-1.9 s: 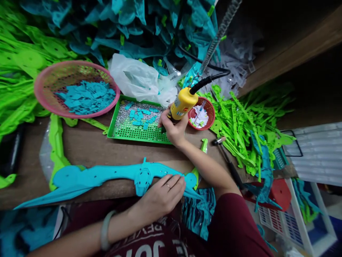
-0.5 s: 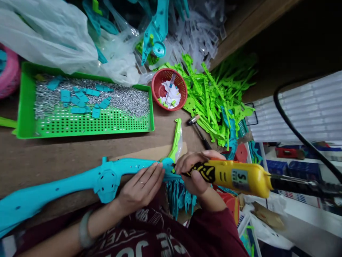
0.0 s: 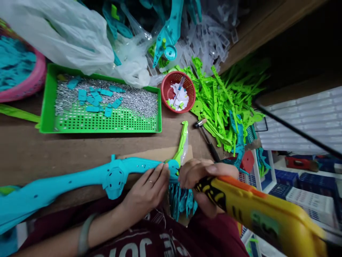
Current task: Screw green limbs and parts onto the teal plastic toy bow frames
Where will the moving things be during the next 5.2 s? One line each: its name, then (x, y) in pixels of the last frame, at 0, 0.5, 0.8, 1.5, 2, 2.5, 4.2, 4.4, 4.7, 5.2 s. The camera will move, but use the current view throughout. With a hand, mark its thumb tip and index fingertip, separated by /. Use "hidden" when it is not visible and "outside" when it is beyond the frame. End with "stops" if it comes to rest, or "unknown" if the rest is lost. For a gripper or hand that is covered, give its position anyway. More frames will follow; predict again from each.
yellow electric screwdriver: (256, 213) (229, 128) (211, 71) (187, 79) (190, 84) (176, 83) (217, 193) (233, 134) (156, 87) (154, 93)
teal toy bow with green limbs: (114, 178) (117, 177) (117, 177) (117, 177) (116, 182) (115, 170) (116, 180) (106, 177) (109, 181) (109, 181)
left hand: (164, 185)/(170, 173) (133, 126)/(136, 123) (138, 107)/(141, 108) (145, 120)/(140, 118) (178, 169)/(175, 171) (175, 173)/(174, 172) (164, 177)/(169, 172) (162, 174)/(169, 166) (166, 179)/(171, 170) (165, 179)/(169, 170)

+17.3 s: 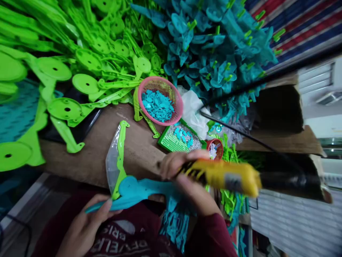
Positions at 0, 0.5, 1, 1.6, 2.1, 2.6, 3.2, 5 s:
yellow electric screwdriver: (219, 175) (205, 132) (220, 199) outside (200, 162) (199, 148) stops
teal toy bow with green limbs: hidden hidden (150, 182) (164, 191) (172, 198) (170, 193) (174, 202) hidden
small black-handled hammer: hidden (216, 190) (216, 190) (216, 190) (216, 190) (215, 187) (156, 136) (192, 220)
right hand: (161, 169)/(173, 154) (185, 130)/(192, 126) (172, 195)/(178, 174) outside/(110, 246) (183, 176)/(186, 151) (218, 198)/(217, 190) (154, 155)/(149, 136) (203, 240)/(206, 221)

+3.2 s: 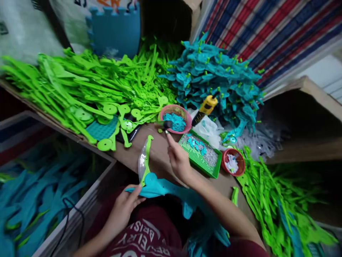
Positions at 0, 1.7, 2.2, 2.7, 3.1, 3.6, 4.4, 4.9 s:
teal toy bow with green limbs: (188, 200) hidden hidden (174, 197) (174, 210) (178, 200) (184, 193) (182, 193)
small black-handled hammer: (171, 141) outside (248, 224) (240, 208) stops
right hand: (169, 150)/(165, 135) outside/(232, 242) (246, 228)/(247, 212) (225, 215)/(218, 204) (230, 240)/(224, 231) (224, 245)/(220, 231) (233, 171)/(232, 171) (233, 166)/(231, 167)

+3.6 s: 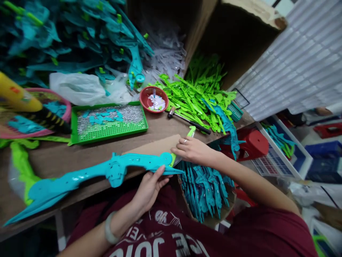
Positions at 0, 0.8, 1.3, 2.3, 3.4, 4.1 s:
teal toy bow with green limbs: (115, 170) (126, 157) (125, 158) (114, 155) stops
left hand: (167, 167)/(168, 168) (143, 152)/(138, 145) (143, 153)/(138, 145) (133, 222)/(147, 201) (135, 158)/(133, 148) (137, 160)/(133, 148)
right hand: (178, 155)/(173, 150) (165, 97)/(166, 97) (160, 93)/(162, 95) (163, 93)/(161, 93) (151, 154)/(151, 153) (151, 153)/(153, 153)

